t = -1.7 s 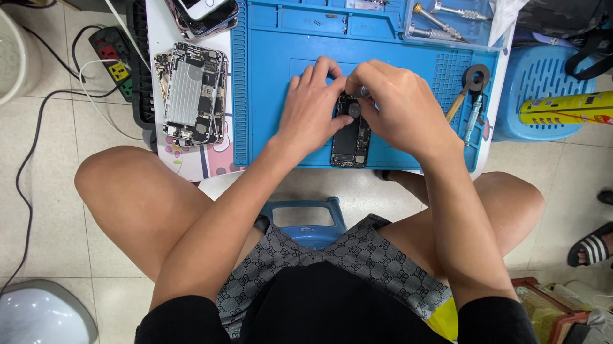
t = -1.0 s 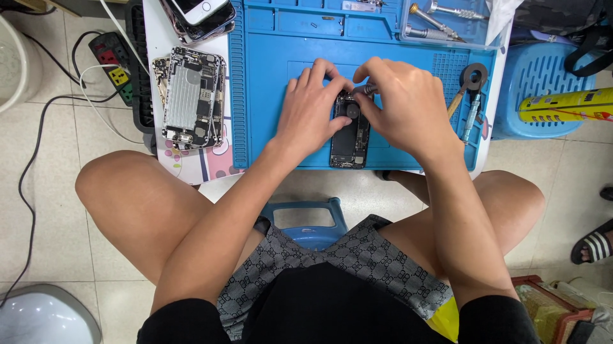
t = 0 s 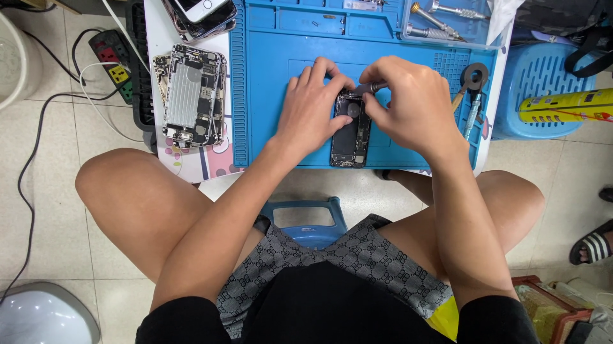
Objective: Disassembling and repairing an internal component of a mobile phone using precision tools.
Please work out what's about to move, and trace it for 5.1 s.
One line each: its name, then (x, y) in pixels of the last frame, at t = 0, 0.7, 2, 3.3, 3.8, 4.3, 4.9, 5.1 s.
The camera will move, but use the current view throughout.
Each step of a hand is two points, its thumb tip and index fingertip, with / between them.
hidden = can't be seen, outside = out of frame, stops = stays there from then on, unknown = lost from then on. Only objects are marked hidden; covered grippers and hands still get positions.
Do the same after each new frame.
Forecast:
opened black phone chassis: (351, 130) (352, 127) (350, 128) (351, 126) (351, 126) (352, 125) (345, 117) (344, 109)
silver precision screwdriver: (369, 88) (405, 88) (377, 82) (391, 81) (397, 77) (415, 74) (427, 75) (430, 74)
left hand: (342, 118)/(348, 87) (340, 114)/(341, 92) (336, 91)/(338, 90) (318, 66)/(325, 59) (298, 59)/(303, 50) (337, 122)/(320, 122) (322, 109)/(321, 109) (323, 99)/(323, 86)
right hand: (373, 96)/(368, 85) (383, 86)/(394, 79) (366, 77)/(369, 80) (382, 75)/(380, 74) (398, 68)/(385, 69) (418, 66)/(404, 65) (431, 68)/(417, 65) (434, 66)/(419, 63)

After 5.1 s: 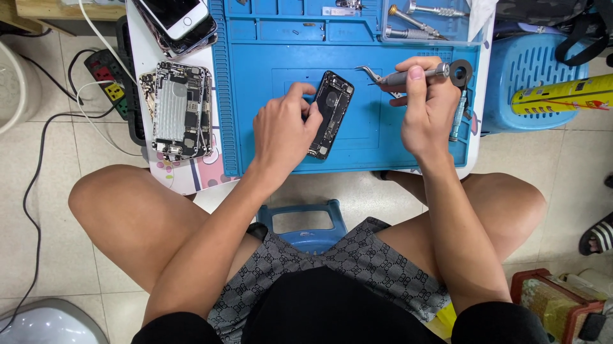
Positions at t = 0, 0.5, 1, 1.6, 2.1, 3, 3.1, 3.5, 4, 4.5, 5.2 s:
silver precision screwdriver: (411, 76) (405, 79) (386, 79) (371, 78) (368, 78) (368, 76) (368, 77) (373, 74) (377, 77) (375, 80) (373, 83)
left hand: (310, 106)/(310, 93) (317, 116)/(316, 95) (319, 121)/(314, 88) (320, 122)/(315, 83) (320, 122)/(314, 83) (321, 121)/(313, 84) (321, 121)/(314, 83) (321, 122)/(314, 83) (323, 118)/(320, 96) (321, 120)/(314, 103) (329, 110)/(334, 94)
right hand: (415, 68)/(401, 66) (407, 69)/(394, 69) (381, 72)/(376, 70) (358, 80)/(359, 68) (354, 79)/(354, 69) (355, 77)/(356, 68) (354, 77)/(355, 67) (364, 73)/(363, 63) (371, 73)/(368, 67) (379, 71)/(368, 72) (383, 74)/(371, 75)

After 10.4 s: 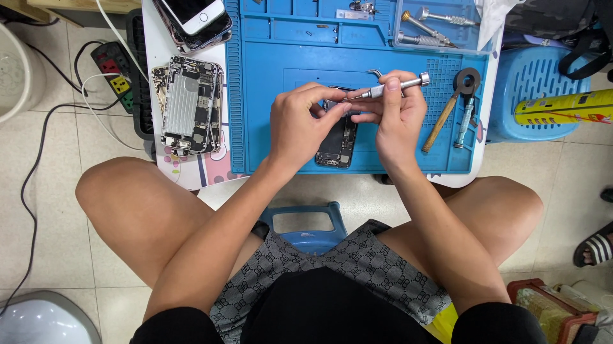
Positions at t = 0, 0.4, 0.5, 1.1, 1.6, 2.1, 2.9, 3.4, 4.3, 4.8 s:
silver precision screwdriver: (390, 88) (374, 81) (370, 80) (362, 81) (361, 82) (360, 82) (360, 82) (358, 81) (356, 88) hidden
left hand: (344, 105)/(346, 94) (330, 121)/(326, 90) (332, 121)/(328, 89) (330, 121)/(332, 84) (329, 121)/(330, 87) (330, 121)/(330, 86) (330, 120)/(330, 85) (330, 121)/(333, 88) (332, 120)/(333, 82) (333, 121)/(335, 89)
right hand: (398, 80)/(387, 81) (365, 74)/(365, 77) (360, 75)/(360, 78) (349, 84)/(351, 80) (345, 84)/(349, 80) (345, 84)/(348, 80) (343, 83)/(344, 80) (343, 85)/(361, 54) (354, 83)/(355, 73) (346, 79)/(354, 75)

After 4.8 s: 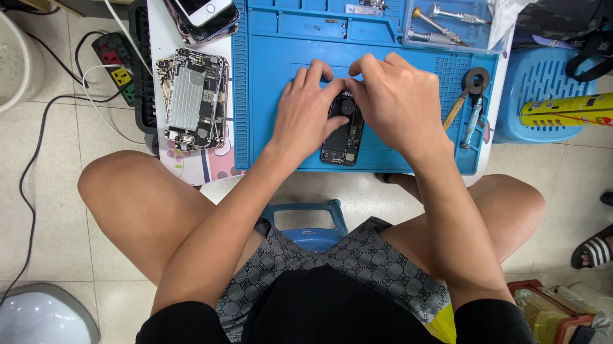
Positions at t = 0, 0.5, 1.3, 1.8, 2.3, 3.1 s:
right hand: (354, 74)/(362, 70) (353, 74)/(363, 71) (354, 79)/(377, 81) (352, 86)/(354, 73) (346, 82)/(348, 74) (357, 82)/(353, 67)

